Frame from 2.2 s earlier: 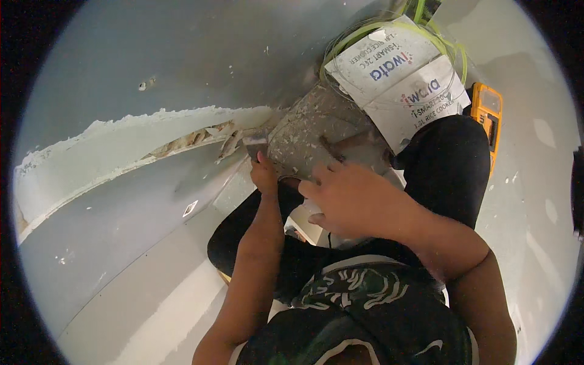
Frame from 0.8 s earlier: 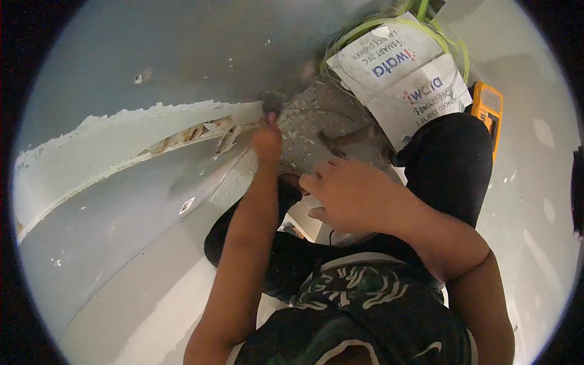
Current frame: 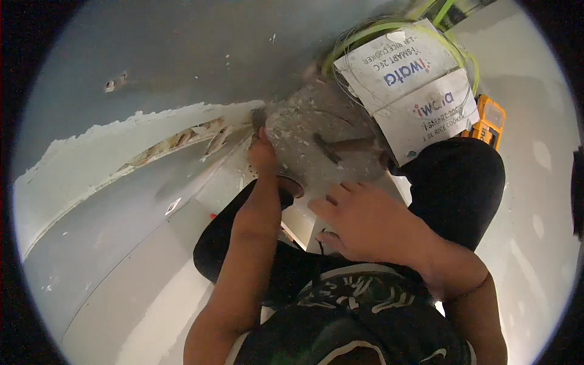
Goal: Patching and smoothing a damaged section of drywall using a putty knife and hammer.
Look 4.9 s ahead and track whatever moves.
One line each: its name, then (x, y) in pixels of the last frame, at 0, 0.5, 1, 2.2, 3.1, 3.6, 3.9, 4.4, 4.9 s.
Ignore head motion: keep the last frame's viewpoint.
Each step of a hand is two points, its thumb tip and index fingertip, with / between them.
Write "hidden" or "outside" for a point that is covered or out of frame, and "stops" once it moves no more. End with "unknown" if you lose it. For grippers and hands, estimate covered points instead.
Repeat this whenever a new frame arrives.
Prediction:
putty knife with black and yellow handle: (259, 127) (256, 137) (257, 139) (263, 145) (278, 119) (278, 116) (261, 135) (271, 140) (303, 124)
left hand: (263, 129)/(260, 139) (262, 133)/(258, 137) (263, 140)/(257, 144) (272, 142)/(262, 148) (277, 122)/(273, 128) (279, 118)/(274, 127) (268, 133)/(262, 137) (275, 140)/(272, 146) (309, 132)/(305, 129)

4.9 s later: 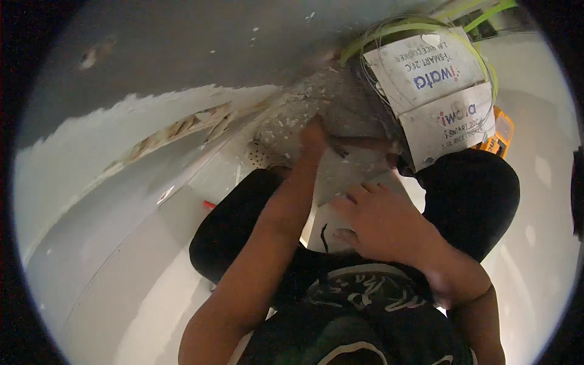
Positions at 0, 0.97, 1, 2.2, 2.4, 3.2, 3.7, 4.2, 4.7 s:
putty knife with black and yellow handle: (321, 113) (277, 127) (269, 124) (187, 217) (183, 214) (273, 179) (275, 88) (307, 80) (306, 119)
left hand: (327, 122)/(323, 119) (274, 108)/(283, 112) (266, 106)/(274, 109) (178, 213)/(183, 210) (174, 211)/(178, 206) (246, 175)/(266, 168) (311, 187)/(304, 164) (317, 202)/(311, 177) (318, 194)/(310, 169)
right hand: (349, 229)/(347, 200) (364, 229)/(364, 197) (364, 231)/(364, 198) (315, 70)/(295, 76) (313, 71)/(290, 78) (273, 198)/(277, 177) (318, 103)/(281, 82) (332, 85)/(289, 74) (333, 125)/(312, 109)

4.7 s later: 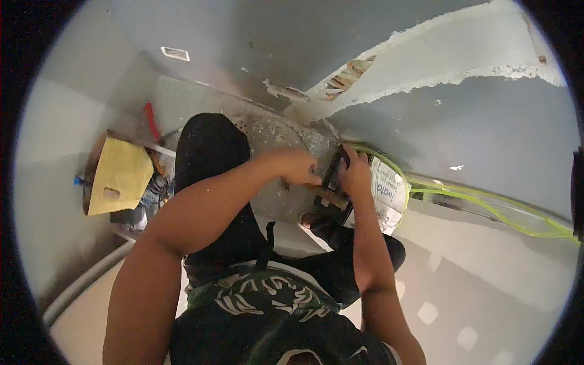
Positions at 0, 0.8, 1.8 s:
putty knife with black and yellow handle: (339, 143) (322, 121) (296, 119)
left hand: (317, 181)/(311, 165) (303, 186)/(295, 175) (292, 190)/(287, 176)
right hand: (349, 159)/(350, 143) (310, 125)/(314, 110) (299, 125)/(303, 112)

